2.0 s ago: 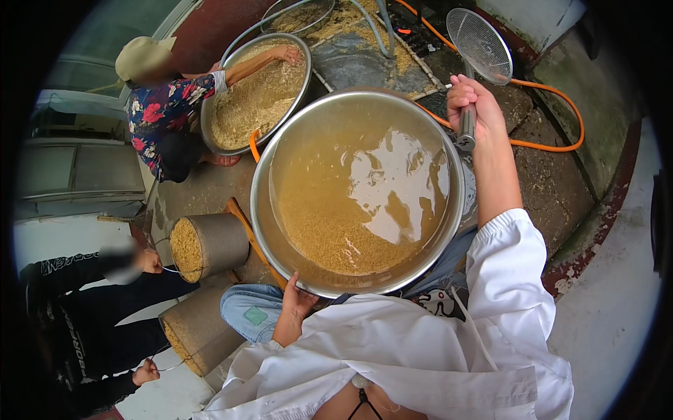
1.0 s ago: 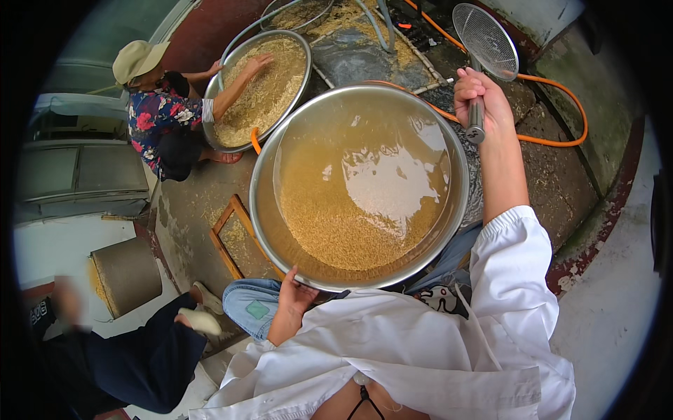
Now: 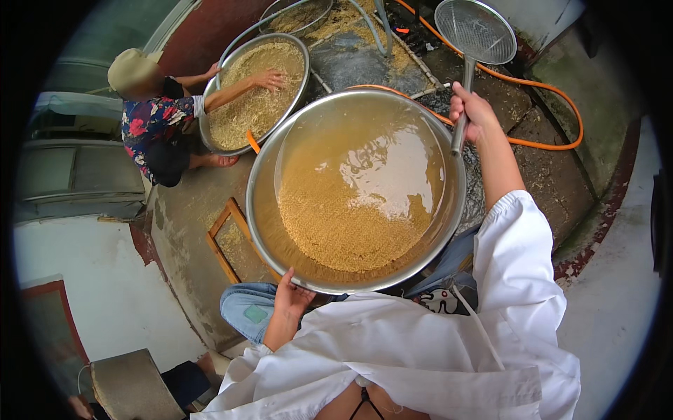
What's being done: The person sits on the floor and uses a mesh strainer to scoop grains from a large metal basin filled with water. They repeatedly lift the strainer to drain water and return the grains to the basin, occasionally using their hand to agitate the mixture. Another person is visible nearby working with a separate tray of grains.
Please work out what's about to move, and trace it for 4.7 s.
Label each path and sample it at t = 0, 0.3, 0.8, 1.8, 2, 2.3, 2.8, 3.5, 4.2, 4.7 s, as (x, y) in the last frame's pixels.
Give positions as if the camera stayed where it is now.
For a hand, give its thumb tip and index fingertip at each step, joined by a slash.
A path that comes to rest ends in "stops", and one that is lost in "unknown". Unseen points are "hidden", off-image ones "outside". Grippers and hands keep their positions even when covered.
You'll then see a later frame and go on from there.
large round metal basin: (355, 192) (357, 187) (361, 185) (368, 181) (368, 179) (369, 178) (369, 177) (358, 190) (355, 201) (322, 233)
long-handled mesh strainer: (472, 46) (436, 68) (410, 89) (410, 87) (412, 86) (414, 87) (413, 87) (413, 96) (401, 76) (318, 115)
left hand: (292, 268)/(303, 269) (292, 271)/(305, 273) (289, 274)/(300, 276) (284, 269)/(295, 274) (284, 268)/(296, 273) (282, 266)/(298, 270) (283, 266)/(299, 270) (299, 281)/(306, 283) (322, 276)/(325, 276) (214, 270)/(213, 261)
right hand: (459, 87)/(462, 96) (465, 114)/(470, 110) (451, 128)/(446, 128) (451, 124)/(447, 128) (453, 123)/(448, 128) (453, 124)/(449, 130) (453, 123)/(450, 132) (453, 127)/(449, 132) (448, 119)/(443, 114) (394, 203)/(392, 175)

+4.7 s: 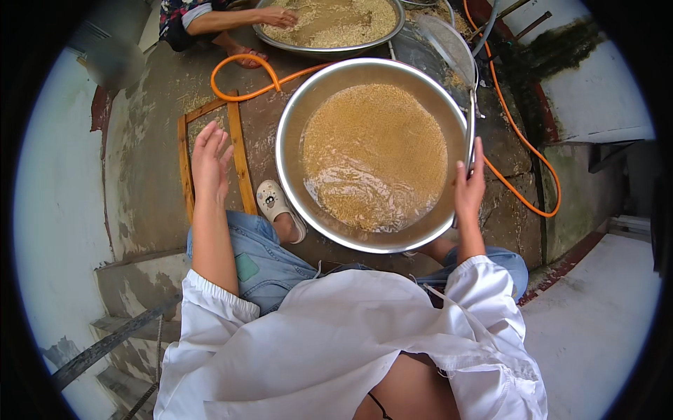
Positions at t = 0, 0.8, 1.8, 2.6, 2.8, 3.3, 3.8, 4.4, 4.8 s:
long-handled mesh strainer: (456, 65) (509, 111) (494, 91) (466, 98) (464, 94) (465, 95) (460, 96) (464, 95) (448, 89)
left hand: (221, 132)/(220, 124) (329, 226)/(326, 228) (285, 193)/(272, 187) (348, 103)/(348, 98) (351, 99)/(353, 94) (349, 108)/(350, 106) (353, 105)/(356, 101) (359, 99)/(361, 99) (358, 100)/(360, 96)
right hand: (463, 163)/(482, 141) (511, 164)/(509, 160) (496, 140)/(495, 140) (500, 158)/(494, 156) (499, 154)/(488, 146) (503, 157)/(494, 153) (497, 154)/(489, 150) (497, 155)/(491, 152) (473, 150)/(467, 141)

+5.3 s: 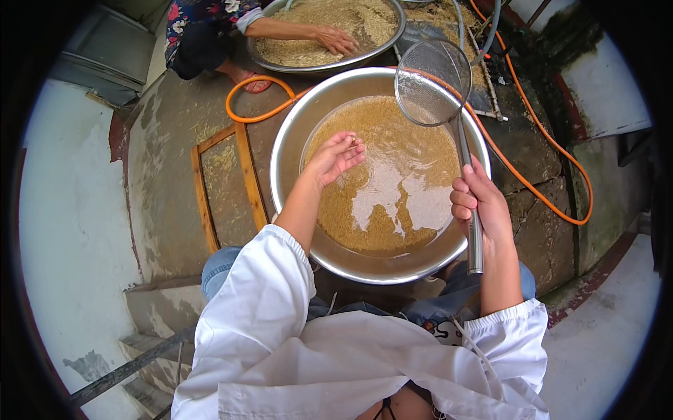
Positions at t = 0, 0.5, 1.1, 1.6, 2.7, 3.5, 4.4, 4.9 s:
long-handled mesh strainer: (443, 103) (449, 111) (459, 108) (463, 106) (459, 110) (498, 108) (506, 122) (508, 122)
left hand: (350, 138)/(353, 136) (336, 126)/(346, 128) (359, 166)/(361, 164) (328, 203)/(329, 191) (312, 147)/(309, 143) (315, 205)/(315, 213) (402, 150)/(401, 160) (409, 220)/(409, 216)
right hand: (470, 168)/(464, 154) (474, 165)/(469, 157) (479, 165)/(474, 159) (470, 171)/(466, 157) (457, 179)/(452, 169) (536, 186)/(514, 165) (543, 197)/(526, 190) (545, 197)/(527, 190)

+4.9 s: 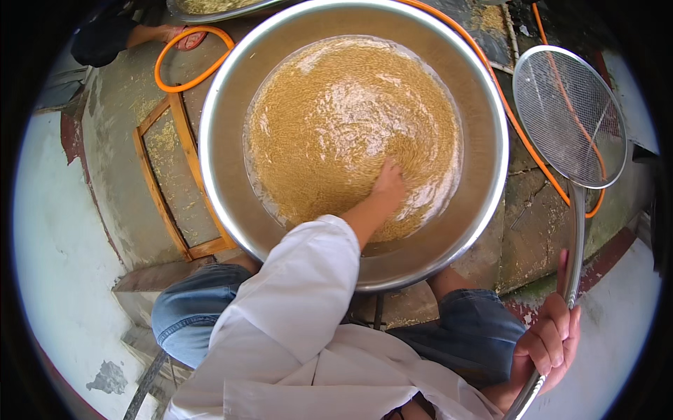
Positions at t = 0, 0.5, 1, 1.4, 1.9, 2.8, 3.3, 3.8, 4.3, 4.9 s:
long-handled mesh strainer: (572, 142) (585, 168) (580, 181) (582, 183) (576, 177) (573, 173) (573, 171) (569, 159) (562, 135) (566, 138)
left hand: (392, 197)/(393, 190) (307, 198)/(308, 174) (344, 214)/(336, 205) (344, 186)/(355, 186) (333, 175)/(353, 176) (330, 172)/(351, 164) (338, 180)/(349, 168) (303, 143)/(309, 122) (387, 68)/(368, 51) (358, 229)/(362, 214)
right hand: (580, 306)/(562, 262) (578, 324)/(565, 275) (576, 321)/(563, 275) (575, 321)/(561, 275) (574, 320)/(559, 273) (575, 321)/(560, 270) (571, 319)/(558, 273) (569, 312)/(555, 270) (577, 288)/(565, 285) (572, 310)/(555, 266)

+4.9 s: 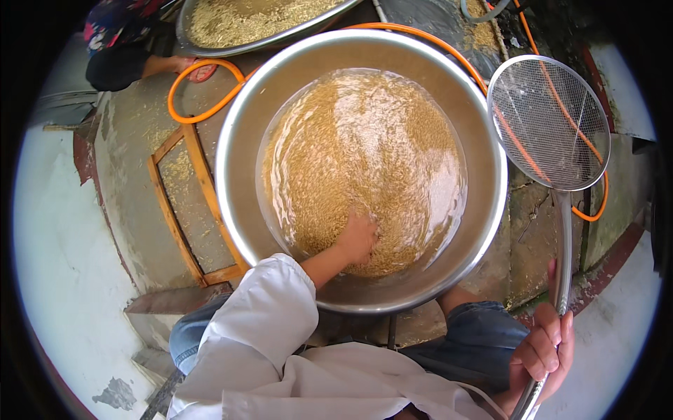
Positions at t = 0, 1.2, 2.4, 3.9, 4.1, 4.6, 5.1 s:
long-handled mesh strainer: (553, 147) (566, 163) (570, 198) (574, 234) (574, 229) (577, 218) (578, 214)
left hand: (368, 255)/(372, 240) (316, 208)/(307, 199) (313, 191)/(365, 183) (297, 210)/(305, 201) (295, 213)/(307, 208) (301, 215)/(304, 209) (307, 217)/(306, 205)
right hand: (573, 311)/(554, 272) (577, 325)/(558, 282) (568, 319)/(555, 290) (570, 325)/(555, 313) (569, 324)/(554, 311) stops

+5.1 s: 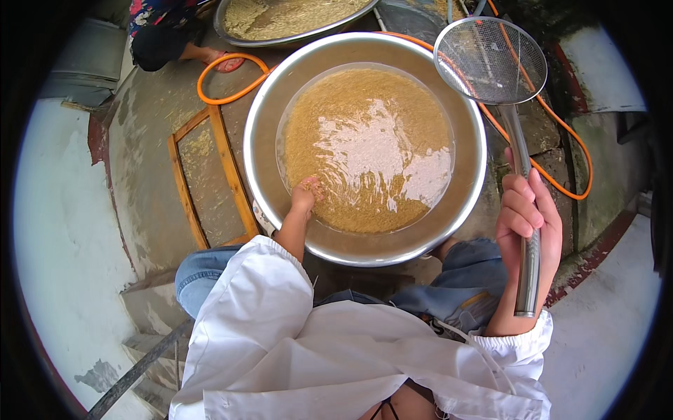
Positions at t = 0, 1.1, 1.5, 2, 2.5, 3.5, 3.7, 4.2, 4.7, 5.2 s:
long-handled mesh strainer: (497, 80) (497, 81) (497, 80) (488, 72) (467, 71) (488, 59) (490, 58) (501, 65) (496, 59) (500, 51)
orange hose: (423, 43) (423, 43) (423, 43) (423, 43) (423, 43) (386, 28) (384, 26) (382, 21) (417, 40) (426, 40)
left hand: (316, 187)/(316, 177) (339, 178)/(327, 155) (350, 179)/(344, 155) (368, 144)/(370, 145) (295, 100)/(296, 101) (260, 79)/(262, 78) (255, 75)/(255, 76) (225, 94)/(215, 91) (231, 130)/(226, 129) (246, 102)/(242, 97)
right hand: (538, 173)/(520, 160) (554, 176)/(525, 163) (554, 182)/(524, 162) (546, 179)/(517, 156) (525, 164)/(498, 147) (528, 116)/(525, 125) (533, 119)/(528, 127) (545, 154)/(524, 139) (517, 132)/(508, 127) (506, 106)/(503, 118)

